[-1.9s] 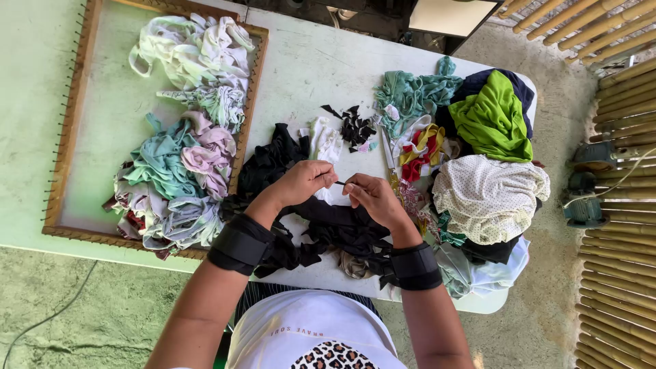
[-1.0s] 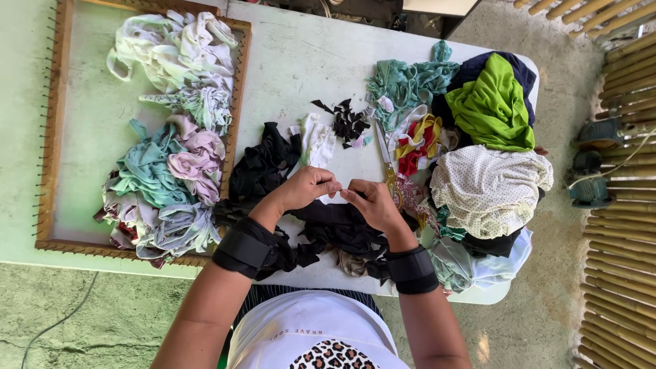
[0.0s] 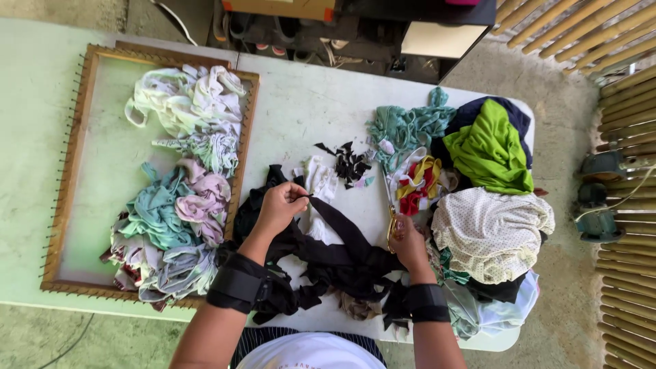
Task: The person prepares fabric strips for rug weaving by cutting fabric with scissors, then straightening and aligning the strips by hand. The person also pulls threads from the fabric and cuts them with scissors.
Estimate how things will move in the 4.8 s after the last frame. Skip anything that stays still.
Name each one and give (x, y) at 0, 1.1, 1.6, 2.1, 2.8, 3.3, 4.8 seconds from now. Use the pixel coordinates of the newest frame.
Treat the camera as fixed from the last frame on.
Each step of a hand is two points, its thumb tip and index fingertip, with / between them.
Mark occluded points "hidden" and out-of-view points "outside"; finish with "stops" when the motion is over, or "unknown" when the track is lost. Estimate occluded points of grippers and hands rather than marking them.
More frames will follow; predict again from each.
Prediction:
gold-handled scissors: (393, 212) (352, 204) (358, 197) (368, 182) (363, 174) (350, 211) (383, 203)
left hand: (307, 198)/(305, 195) (340, 182)/(338, 181) (342, 172)/(341, 171) (334, 195)/(349, 184) (342, 207)/(342, 205) (336, 184)/(335, 181) (324, 211)/(331, 196)
right hand: (390, 238)/(397, 217) (349, 247)/(356, 206) (355, 231)/(362, 200) (353, 211)/(367, 181) (348, 202)/(367, 173) (347, 246)/(352, 212) (349, 224)/(362, 185)

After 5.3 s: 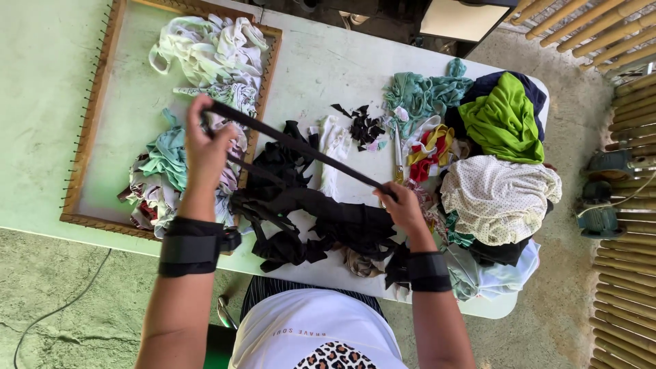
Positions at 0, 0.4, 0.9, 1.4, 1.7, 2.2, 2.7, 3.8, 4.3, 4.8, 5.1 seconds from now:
long black fabric strip: (302, 150) (316, 174) (335, 187) (343, 180) (349, 181) (372, 183) (321, 175) (366, 186) (323, 208) (372, 188) (385, 184)
left hand: (233, 129)/(208, 97) (238, 159)/(211, 126) (271, 186)/(264, 182) (283, 232)/(279, 223) (315, 231)/(325, 213) (344, 186)/(346, 165) (235, 155)/(237, 156) (341, 205)/(342, 198) (253, 230)/(251, 205) (377, 191)/(381, 168) (394, 185)/(391, 179)
right hand: (378, 193)/(378, 194) (414, 205)/(418, 203) (407, 198)/(409, 195) (404, 183)/(402, 175) (397, 184)/(396, 174) (405, 187)/(402, 176) (398, 190)/(395, 185) (399, 178)/(397, 165) (398, 184)/(403, 172) (385, 182)/(391, 160) (397, 178)/(409, 156)

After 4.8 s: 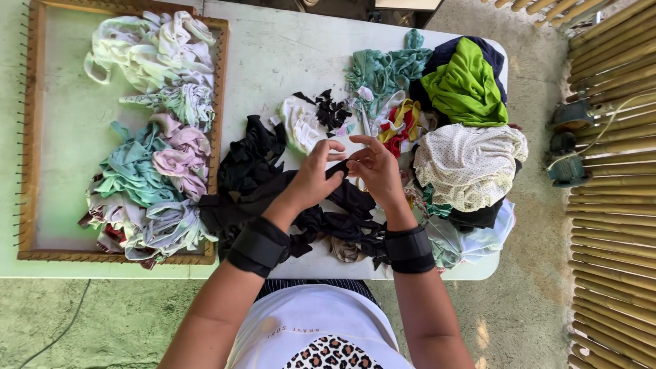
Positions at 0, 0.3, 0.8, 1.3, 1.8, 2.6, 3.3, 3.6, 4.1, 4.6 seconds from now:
long black fabric strip: (336, 171) (350, 165) (336, 184) (344, 183) (321, 170) (337, 194) (316, 176) (319, 187) (326, 179) (328, 172)
left hand: (342, 174)/(341, 149) (359, 164)/(355, 159) (311, 159)/(307, 158) (331, 186)/(326, 177) (322, 169)/(321, 167) (300, 156)/(295, 158) (309, 158)/(307, 165) (316, 172)/(309, 158) (319, 171)/(321, 171) (327, 165)/(325, 164)
right hand: (348, 163)/(352, 140) (361, 157)/(371, 133) (373, 202)/(376, 199) (361, 180)/(367, 179) (331, 177)/(335, 157) (422, 174)/(423, 161) (321, 169)/(319, 160) (326, 163)/(327, 163) (339, 155)/(337, 155) (333, 164)/(331, 164)

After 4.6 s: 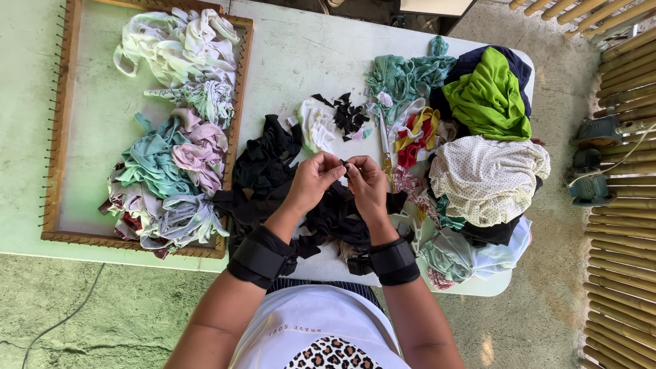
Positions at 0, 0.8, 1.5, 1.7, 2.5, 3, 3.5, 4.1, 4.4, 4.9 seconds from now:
right hand: (348, 166)/(346, 165) (349, 165)/(352, 165) (347, 172)/(349, 158) (340, 173)/(343, 161) (346, 172)/(347, 171) (345, 173)/(344, 171) (344, 174)/(344, 167) (340, 174)/(340, 167) (339, 175)/(340, 169) (339, 168)/(341, 163)

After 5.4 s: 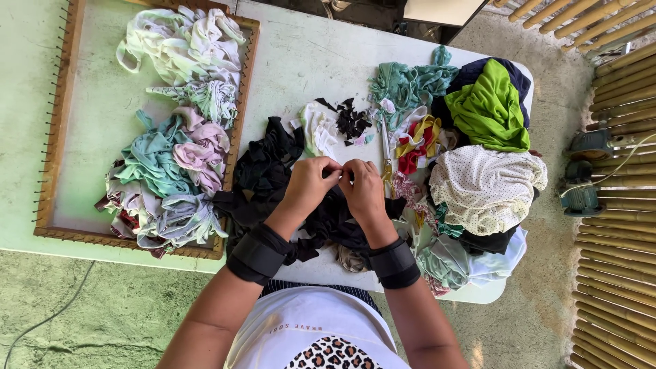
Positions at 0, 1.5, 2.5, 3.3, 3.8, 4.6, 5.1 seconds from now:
gold-handled scissors: (387, 162) (387, 162) (387, 162) (387, 162) (391, 166) (360, 133) (369, 139)
long black fabric strip: (341, 175) (346, 184) (335, 193) (337, 183) (332, 167) (339, 169) (337, 163)
left hand: (339, 171)/(338, 166) (346, 173)/(341, 170) (328, 192)/(341, 182) (323, 171)/(322, 172) (310, 154)/(307, 149) (344, 161)/(344, 159) (343, 148)/(340, 145)
right hand: (345, 172)/(348, 169) (356, 178)/(352, 175) (340, 193)/(336, 200) (364, 179)/(364, 181) (381, 191)/(392, 180) (349, 172)/(364, 139) (358, 168)/(377, 138)

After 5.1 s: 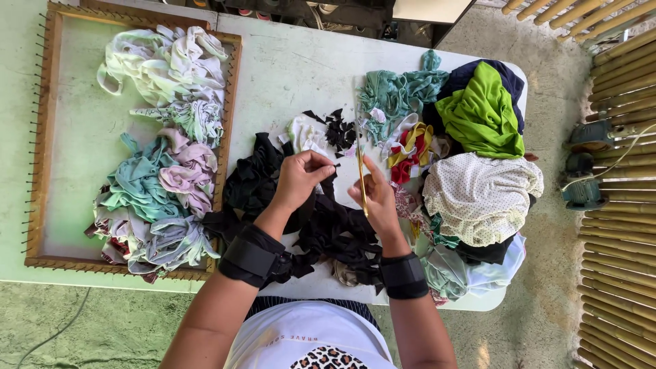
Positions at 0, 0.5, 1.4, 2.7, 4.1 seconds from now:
gold-handled scissors: (360, 156) (347, 179) (358, 160) (346, 185) (382, 177)
left hand: (332, 169)/(330, 166) (333, 158)/(332, 156) (320, 169)/(329, 164) (334, 160)/(334, 158) (310, 187)/(317, 164)
right hand: (349, 188)/(368, 154) (346, 214)/(352, 182) (347, 191)/(357, 167) (342, 218)/(349, 190) (322, 211)/(323, 185)

